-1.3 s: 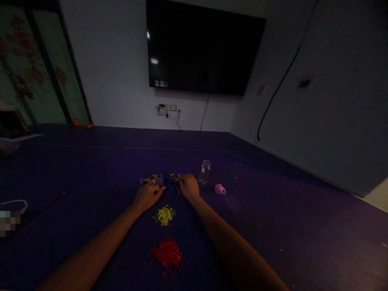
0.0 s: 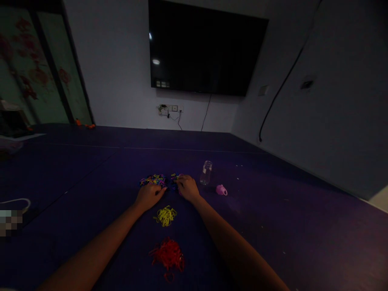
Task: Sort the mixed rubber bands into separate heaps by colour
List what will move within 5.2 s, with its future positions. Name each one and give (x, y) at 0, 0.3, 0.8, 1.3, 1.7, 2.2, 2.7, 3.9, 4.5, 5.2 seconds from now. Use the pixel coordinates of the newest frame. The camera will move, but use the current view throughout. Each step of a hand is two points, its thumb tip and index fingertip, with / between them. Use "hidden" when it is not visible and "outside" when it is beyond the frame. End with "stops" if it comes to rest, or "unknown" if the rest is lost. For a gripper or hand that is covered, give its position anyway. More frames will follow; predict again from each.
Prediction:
left hand: (166, 189)/(158, 200) (166, 188)/(158, 200) (165, 188)/(158, 199) (166, 189)/(167, 183) (165, 188)/(165, 191) stops
right hand: (177, 183)/(174, 185) (178, 183)/(175, 187) (181, 177)/(175, 179) (174, 182)/(168, 184) (168, 185)/(164, 188) (174, 181)/(170, 181) (186, 182)/(178, 180) (183, 183)/(174, 181) (183, 185)/(175, 183) (173, 188)/(163, 189)

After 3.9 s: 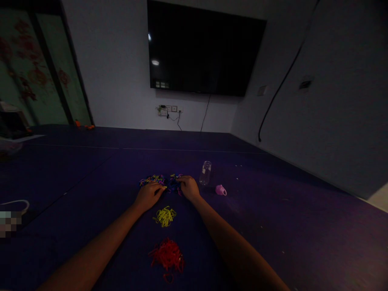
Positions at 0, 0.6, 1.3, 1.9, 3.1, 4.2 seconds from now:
right hand: (183, 184)/(174, 182) (182, 185)/(175, 183) (172, 188)/(163, 190) (171, 191)/(164, 176) unknown

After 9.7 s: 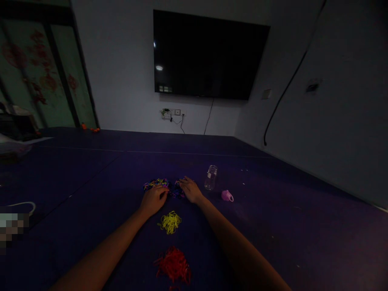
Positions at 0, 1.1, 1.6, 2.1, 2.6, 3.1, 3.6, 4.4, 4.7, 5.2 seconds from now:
left hand: (166, 192)/(171, 193) (165, 192)/(170, 192) (154, 184)/(157, 184) (154, 184)/(157, 184) (155, 184)/(158, 184) (155, 184)/(158, 184) (155, 184)/(157, 184) (154, 184)/(157, 184) (157, 186)/(160, 185) (157, 186)/(161, 186)
right hand: (180, 184)/(176, 183) (180, 183)/(178, 185) (180, 184)/(177, 187) (180, 183)/(177, 184) (179, 186)/(176, 186) (178, 187)/(175, 186) (182, 185)/(175, 193) (179, 184)/(179, 190) (200, 178)/(197, 187) (192, 177)/(186, 185)

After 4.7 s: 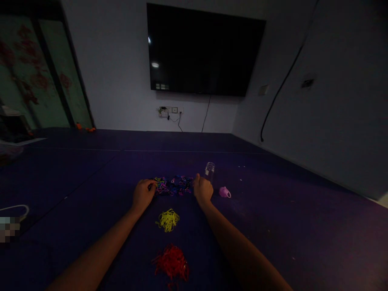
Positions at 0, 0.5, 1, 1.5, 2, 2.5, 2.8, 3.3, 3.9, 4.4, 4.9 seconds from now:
right hand: (198, 175)/(196, 185) (190, 174)/(185, 182) (189, 176)/(188, 183) (187, 180)/(188, 185) (189, 179)/(187, 183) (187, 181)/(186, 186) (186, 180)/(185, 184) (167, 190)/(168, 205) (162, 195)/(165, 211) (168, 190)/(163, 192) (170, 194)/(163, 191)

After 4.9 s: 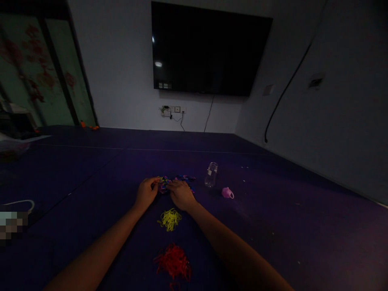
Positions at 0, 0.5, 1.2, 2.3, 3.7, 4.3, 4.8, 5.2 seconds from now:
yellow rubber band: hidden hidden hidden (169, 182) (166, 184) (167, 185) (166, 204) hidden
left hand: (157, 184)/(162, 180) (164, 185)/(160, 193) (163, 188)/(167, 189) (164, 190)/(171, 189) (162, 183)/(164, 186) (166, 185)/(167, 188) (156, 177)/(160, 184) (161, 180)/(162, 186)
right hand: (171, 193)/(165, 190) (179, 186)/(175, 187) (173, 191)/(169, 191) (176, 187)/(167, 185) (172, 193)/(164, 190) (168, 190)/(165, 188) (163, 203)/(168, 206) (169, 185)/(171, 198)

